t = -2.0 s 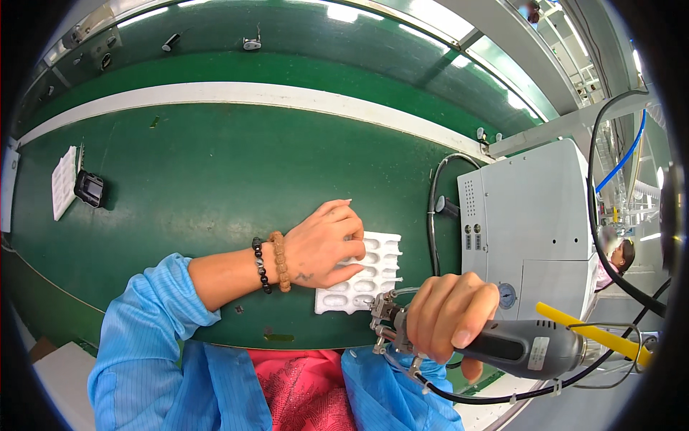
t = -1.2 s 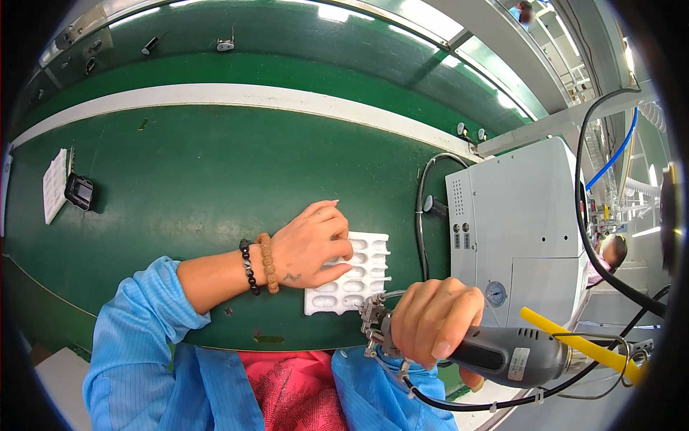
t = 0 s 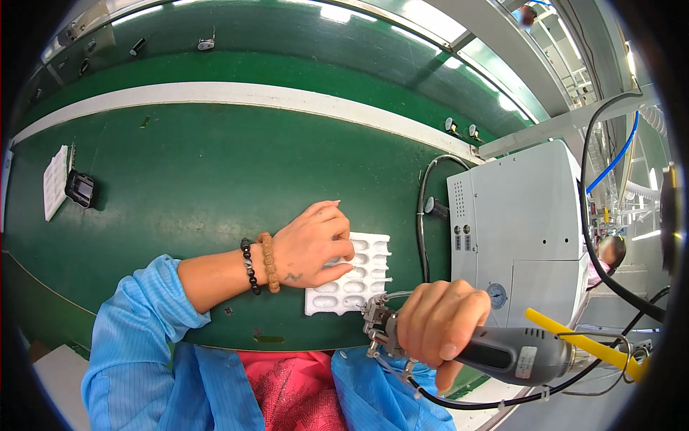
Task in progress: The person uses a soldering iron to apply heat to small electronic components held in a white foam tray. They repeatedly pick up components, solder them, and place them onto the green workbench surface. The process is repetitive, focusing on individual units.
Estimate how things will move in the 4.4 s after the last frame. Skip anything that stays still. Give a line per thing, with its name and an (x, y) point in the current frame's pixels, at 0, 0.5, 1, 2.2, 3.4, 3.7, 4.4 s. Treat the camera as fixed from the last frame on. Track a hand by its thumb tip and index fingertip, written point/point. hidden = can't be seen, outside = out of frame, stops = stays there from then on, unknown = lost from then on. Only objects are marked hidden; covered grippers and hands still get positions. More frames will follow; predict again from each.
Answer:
gray electric screwdriver: (492, 348) (520, 302) (527, 278) (508, 291) (502, 301) (506, 304) (512, 302)
white molded tray: (348, 274) (348, 274) (348, 274) (348, 274) (352, 273) (358, 266) (361, 294)
small black circuit board assembly: (450, 126) (450, 126) (450, 126) (450, 126) (450, 126) (450, 126) (396, 103)
left hand: (346, 268)/(344, 258) (346, 267)/(343, 258) (347, 267)/(345, 259) (346, 267)/(344, 259) (348, 270)/(353, 258) (357, 259)/(365, 244) (386, 106)/(390, 104)
right hand: (448, 391)/(444, 354) (508, 315)/(521, 284) (568, 295)/(557, 261) (519, 323)/(515, 275) (509, 336)/(506, 286) (515, 341)/(514, 293) (532, 347)/(531, 305)

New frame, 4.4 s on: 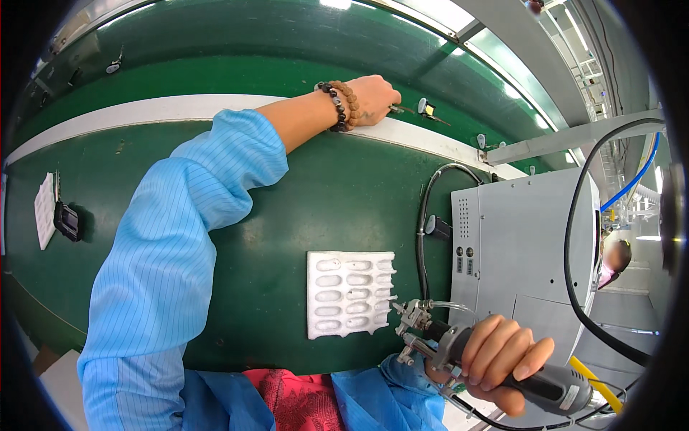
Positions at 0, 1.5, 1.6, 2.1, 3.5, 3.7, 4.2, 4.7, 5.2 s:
gray electric screwdriver: (504, 364) (492, 382) (481, 378) (478, 374) (511, 394) (511, 393) (513, 389) (508, 396) (488, 378)
small black circuit board assembly: (394, 108) (367, 321) (361, 317) (355, 313) (362, 251) (287, 60) (178, 37) stops
small black circuit board assembly: (426, 109) (426, 109) (426, 109) (426, 109) (426, 109) (426, 109) (388, 109) (379, 315) (363, 305)
left hand: (383, 107)/(388, 104) (343, 307)/(351, 292) (343, 307)/(352, 292) (343, 308)/(353, 291) (334, 236)/(335, 213) (299, 66)/(296, 45) (362, 106)/(372, 93) (352, 311)/(366, 296) (346, 308)/(354, 292)
right hand: (514, 413)/(523, 368) outside/(508, 385) outside/(497, 386) outside/(498, 382) outside/(542, 406) outside/(533, 404) outside/(531, 398) outside/(531, 410) outside/(509, 386)

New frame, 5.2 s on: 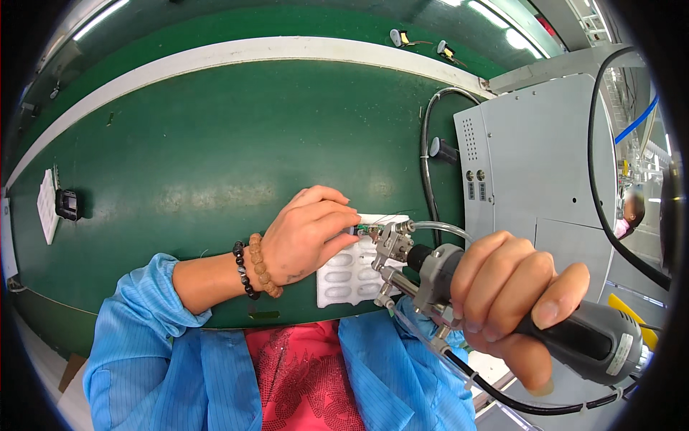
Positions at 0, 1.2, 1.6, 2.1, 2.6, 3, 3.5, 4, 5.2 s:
gray electric screwdriver: (519, 303) (539, 333) (541, 333) (550, 322) (542, 329) (531, 312) (503, 293) (521, 305) (553, 321)
small black circuit board assembly: (364, 230) (359, 229) (295, 25) hidden hidden hidden hidden hidden outside
small black circuit board assembly: (399, 38) (399, 38) (399, 38) (375, 15) (382, 223) (374, 233) (359, 233) (364, 236) outside
small black circuit board assembly: (445, 50) (445, 50) (445, 50) (445, 50) (445, 50) (445, 50) (445, 50) (445, 50) (378, 33)
left hand: (350, 242)/(357, 221) (350, 238)/(354, 219) (301, 41)/(294, 32) (359, 28)/(355, 18) (352, 228)/(360, 209) (351, 245)/(359, 221) (350, 245)/(356, 225) (352, 247)/(359, 226) (355, 54)/(355, 40)
right hand: (523, 404)/(548, 313) (554, 416)/(580, 356) (553, 409)/(574, 352) (554, 407)/(581, 343) (556, 408)/(581, 351) (533, 407)/(558, 324) (511, 396)/(529, 300) (519, 397)/(543, 318) (541, 385)/(560, 324)

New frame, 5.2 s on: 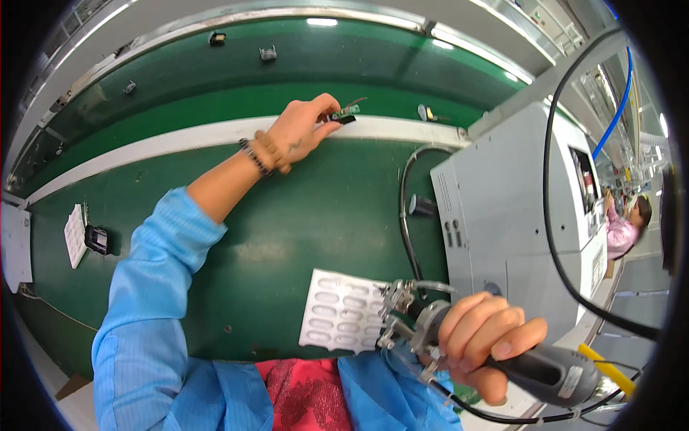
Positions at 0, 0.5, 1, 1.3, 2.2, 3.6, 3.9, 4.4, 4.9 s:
gray electric screwdriver: (493, 347) (485, 356) (433, 331) (424, 329) (498, 371) (487, 361) (453, 341) (424, 329) (440, 329)
small black circuit board assembly: (342, 114) (352, 294) (339, 285) (337, 284) (329, 278) hidden hidden hidden hidden
small black circuit board assembly: (425, 112) (425, 112) (425, 112) (425, 112) (425, 112) (354, 288) (348, 286) (340, 286) (337, 289)
left hand: (336, 128)/(336, 115) (340, 297)/(348, 282) (341, 297)/(346, 279) (341, 298)/(348, 279) (332, 273)/(333, 256) (339, 294)/(347, 278) stops
right hand: (484, 406)/(504, 349) (493, 428)/(511, 362) (437, 415)/(448, 339) (423, 412)/(437, 338) outside/(531, 382) (498, 430)/(513, 371) (457, 419)/(472, 348) (426, 407)/(440, 334) (443, 410)/(465, 341)

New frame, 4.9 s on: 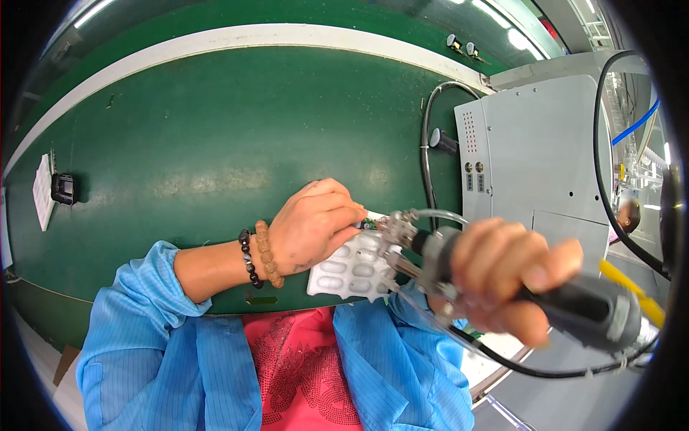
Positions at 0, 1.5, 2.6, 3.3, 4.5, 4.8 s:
gray electric screwdriver: (517, 280) (548, 319) (546, 315) (550, 311) (516, 275) (545, 324)
white molded tray: (353, 254) (371, 221) (374, 220) (369, 249) (363, 242) (363, 242)
small black circuit board assembly: (366, 224) outside stops
small black circuit board assembly: (453, 42) (453, 42) (396, 165) (378, 221) (365, 217) (374, 214)
left hand: (353, 234)/(365, 216) (358, 227)/(375, 210) (362, 179)/(376, 156) (351, 232)/(362, 208) (354, 231)/(364, 210) (353, 227)/(360, 205)
right hand: (520, 373)/(542, 296) (544, 384)/(561, 338) (542, 380)/(560, 328) (543, 388)/(562, 315) (521, 366)/(541, 289) (554, 392)/(572, 338)

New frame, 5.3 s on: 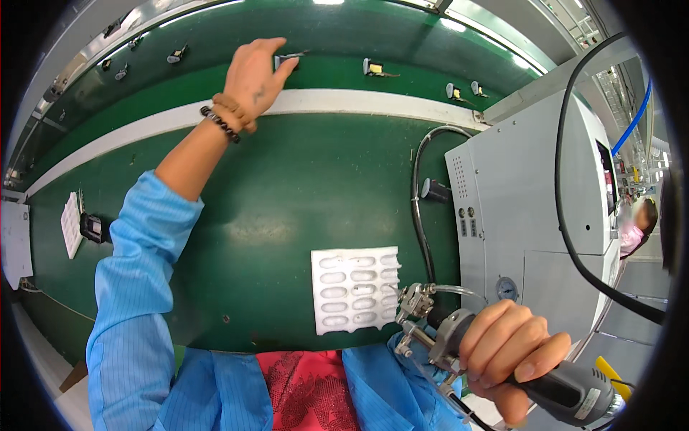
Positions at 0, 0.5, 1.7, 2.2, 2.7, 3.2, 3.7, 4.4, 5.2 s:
gray electric screwdriver: (510, 360) (517, 344) (461, 324) (443, 313) (497, 361) (511, 361) (516, 353) (511, 360) (464, 327)
small black circuit board assembly: (285, 60) outside outside outside outside outside outside hidden hidden
small black circuit board assembly: (372, 68) (381, 64) (350, 267) (347, 267) (353, 266) (314, 136) (253, 16) (253, 16) hidden
small black circuit board assembly: (453, 92) (453, 92) (453, 92) (453, 92) (453, 92) (453, 92) (397, 80) (359, 261) (358, 268)
left hand: (300, 67)/(294, 52) (372, 77)/(371, 64) (346, 275)/(352, 257) (346, 277)/(352, 258) (347, 275)/(351, 257) (306, 149)/(302, 132) (385, 90)/(391, 73) (342, 266)/(349, 249) (349, 279)/(356, 260)
right hand: (503, 429)/(526, 370) (511, 422)/(528, 362) (472, 412)/(485, 330) (444, 399)/(460, 317) outside/(532, 376) (506, 429)/(527, 371) outside/(527, 372) outside/(528, 366) (462, 416)/(483, 337)

